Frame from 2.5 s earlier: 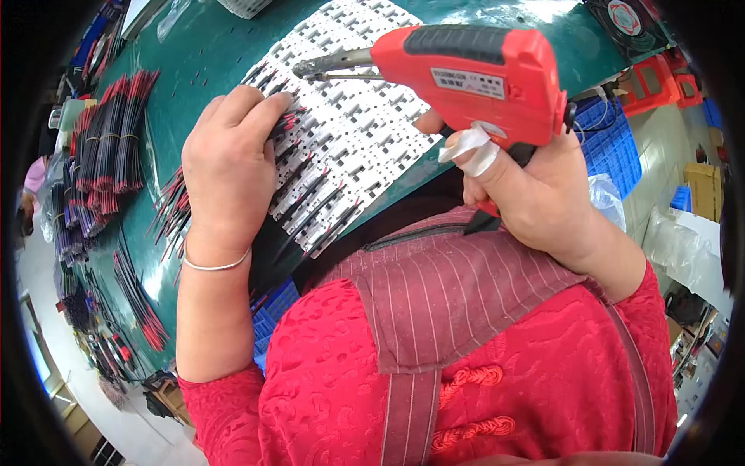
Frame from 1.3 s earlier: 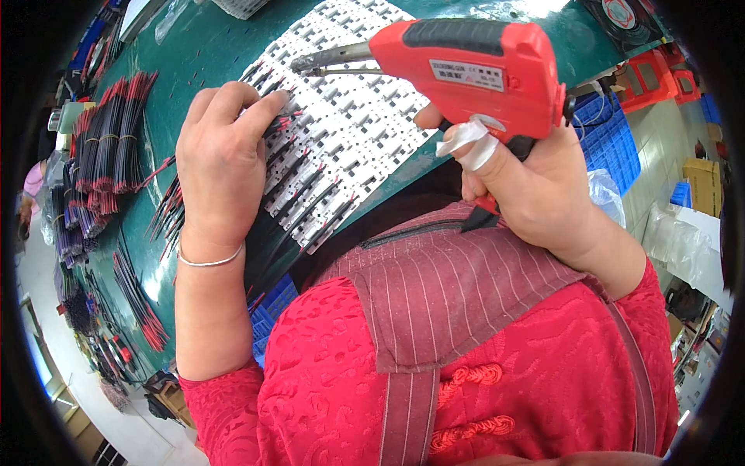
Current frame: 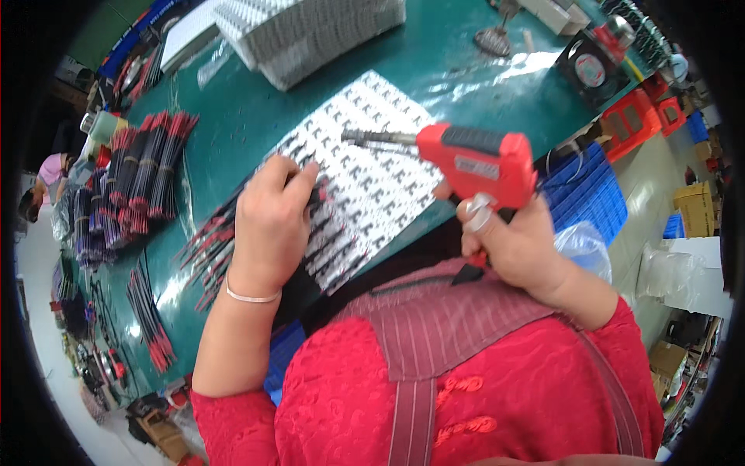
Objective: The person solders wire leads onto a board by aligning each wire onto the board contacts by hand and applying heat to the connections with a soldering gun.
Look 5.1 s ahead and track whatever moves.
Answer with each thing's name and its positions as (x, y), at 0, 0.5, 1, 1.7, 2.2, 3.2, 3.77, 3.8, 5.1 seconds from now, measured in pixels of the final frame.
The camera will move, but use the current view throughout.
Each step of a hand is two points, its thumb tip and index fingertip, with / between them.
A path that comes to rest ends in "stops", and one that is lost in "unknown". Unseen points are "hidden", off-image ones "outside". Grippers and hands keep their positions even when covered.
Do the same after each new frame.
red soldering gun: (477, 167) (468, 180) (467, 184) (460, 183) (459, 183) (466, 179) (472, 175) (471, 175) (489, 188)
handful of red and black wire leads: (314, 196) (320, 202) (324, 206) (327, 206) (329, 209) (319, 202) (323, 204) (322, 203) (322, 215)
left hand: (293, 196)/(314, 167) (305, 204)/(318, 182) (306, 207)/(325, 181) (310, 209)/(328, 181) (315, 212)/(330, 183) (301, 199)/(326, 181) (305, 199)/(326, 183) (305, 199)/(326, 183) (297, 210)/(327, 156)
right hand: (459, 203)/(449, 187) (455, 228)/(445, 202) (460, 227)/(451, 207) (453, 228)/(445, 209) (450, 231)/(443, 215) (459, 225)/(447, 208) (462, 222)/(451, 209) (464, 221)/(452, 206) (477, 232)/(462, 200)

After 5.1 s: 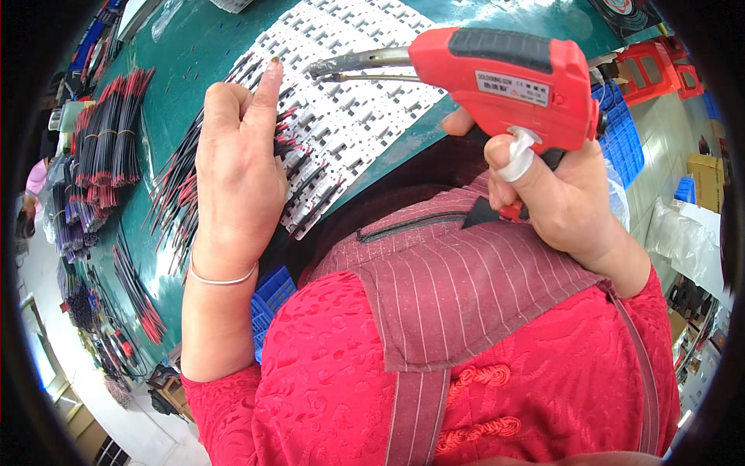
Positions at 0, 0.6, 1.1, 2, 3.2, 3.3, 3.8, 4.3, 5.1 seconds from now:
red soldering gun: (508, 85) (507, 87) (504, 92) (501, 96) (483, 96) (488, 95) (500, 95) (492, 99) (508, 97)
handful of red and black wire leads: (282, 140) (286, 137) (292, 149) (289, 148) (294, 149) (293, 150) (287, 141) (279, 135) (280, 142)
left hand: (252, 139)/(278, 65) (258, 142)/(287, 95) (273, 145)/(292, 110) (266, 146)/(295, 99) (284, 146)/(299, 107) (284, 147)/(299, 108) (273, 140)/(295, 109) (266, 135)/(294, 107) (260, 137)/(289, 102)
right hand: (493, 146)/(468, 103) (488, 144)/(466, 102) (486, 151)/(470, 118) (490, 158)/(472, 139) (473, 164)/(454, 135) (470, 166)/(450, 132) (488, 156)/(466, 119) (484, 154)/(468, 129) (491, 164)/(474, 126)

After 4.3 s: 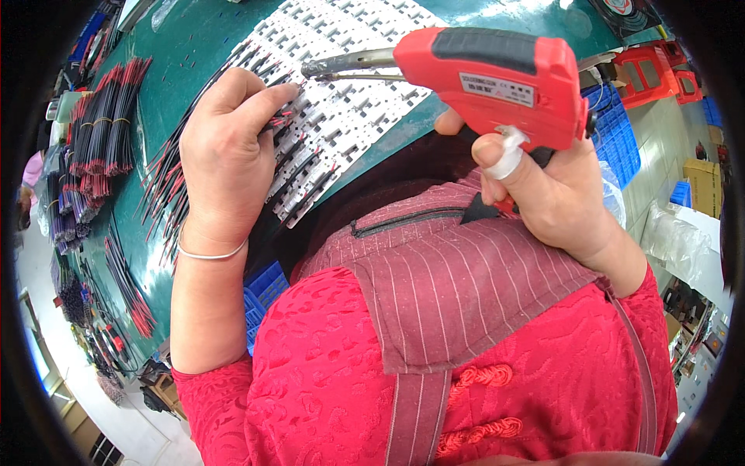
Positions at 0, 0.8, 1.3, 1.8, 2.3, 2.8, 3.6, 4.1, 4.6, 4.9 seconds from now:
red soldering gun: (494, 86) (509, 84) (520, 80) (526, 90) (529, 99) (524, 105) (511, 109) (508, 109) (517, 108) (526, 101)
handful of red and black wire leads: (275, 122) (276, 128) (289, 135) (284, 150) (293, 152) (298, 151) (304, 148) stops
left hand: (262, 123)/(291, 94) (255, 123)/(286, 87) (262, 140)/(300, 69) (262, 148)/(292, 103) (267, 148)/(302, 103) (277, 146)/(303, 104) (293, 146)/(312, 105) (285, 142)/(313, 103) (293, 141)/(315, 104) (295, 145)/(313, 104)
right hand: (485, 140)/(468, 116) (493, 149)/(475, 113) (509, 139)/(484, 121) (511, 147)/(489, 128) (514, 159)/(492, 126) (517, 162)/(491, 143) (506, 168)/(485, 139) (494, 171)/(482, 127) (509, 169)/(486, 149) (506, 169)/(484, 129)

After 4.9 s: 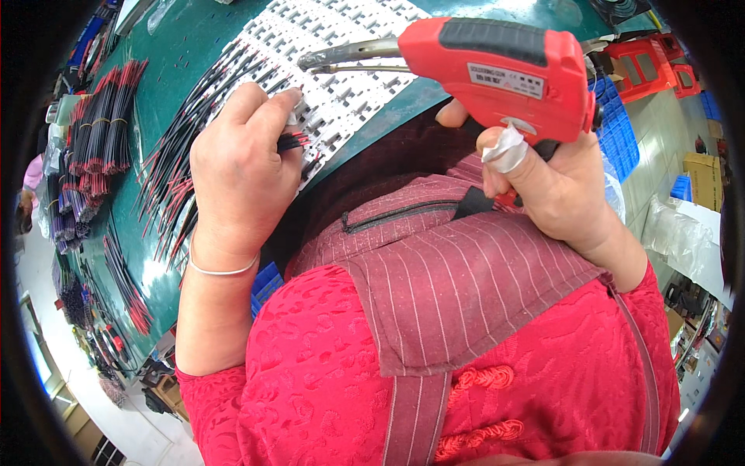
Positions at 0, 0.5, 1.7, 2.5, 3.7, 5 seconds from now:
red soldering gun: (501, 76) (493, 80) (498, 84) (510, 70) (507, 98) (533, 114)
handful of red and black wire leads: (289, 141) (289, 141) (272, 133) (274, 128) (279, 161) (302, 151)
left hand: (281, 138)/(296, 97) (280, 139)/(296, 98) (259, 131)/(289, 96) (260, 125)/(291, 90) (261, 156)/(281, 102) (277, 154)/(305, 113)
right hand: (483, 146)/(461, 108) (482, 142)/(464, 131) (484, 141)/(468, 121) (496, 132)/(473, 101) (491, 152)/(471, 114) (516, 174)/(492, 121)

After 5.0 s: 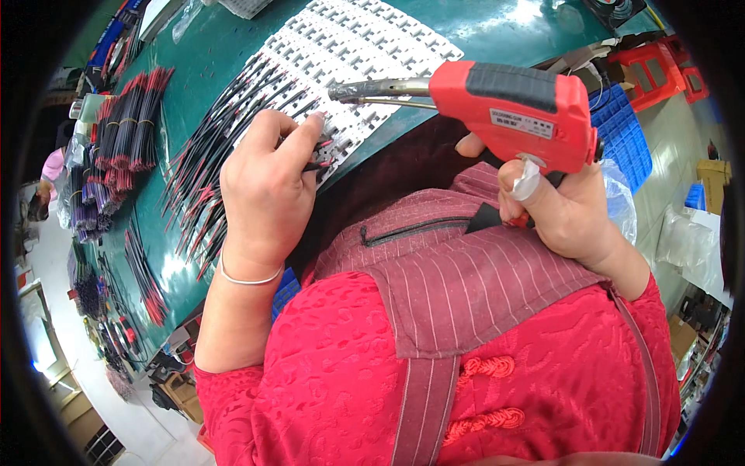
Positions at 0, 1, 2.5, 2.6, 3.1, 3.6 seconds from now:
left hand: (294, 158)/(320, 122) (308, 150)/(324, 120) (307, 151)/(322, 123) (304, 148)/(324, 120) (301, 139)/(321, 121) (300, 140)/(322, 120)
right hand: (505, 172)/(483, 125) (501, 170)/(481, 126) (498, 164)/(482, 132) (498, 164)/(485, 141) (494, 166)/(477, 138) (500, 164)/(484, 130)

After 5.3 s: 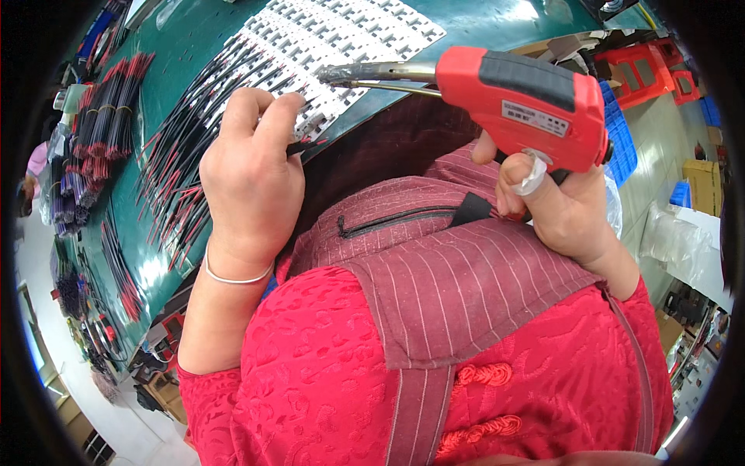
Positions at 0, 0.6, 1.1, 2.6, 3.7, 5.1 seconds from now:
red soldering gun: (531, 110) (518, 110) (513, 108) (508, 101) (527, 104) (538, 134)
handful of red and black wire leads: (299, 147) (305, 142) (311, 146) (296, 136) (275, 164) (323, 152)
left hand: (272, 140)/(295, 102) (288, 138)/(310, 108) (285, 140)/(310, 104) (271, 133)/(302, 102) (271, 142)/(294, 95) (293, 147)/(322, 114)
right hand: (501, 164)/(487, 138) (496, 163)/(479, 130) (492, 169)/(475, 133) (490, 160)/(473, 131) (505, 159)/(484, 128) (508, 194)/(496, 160)

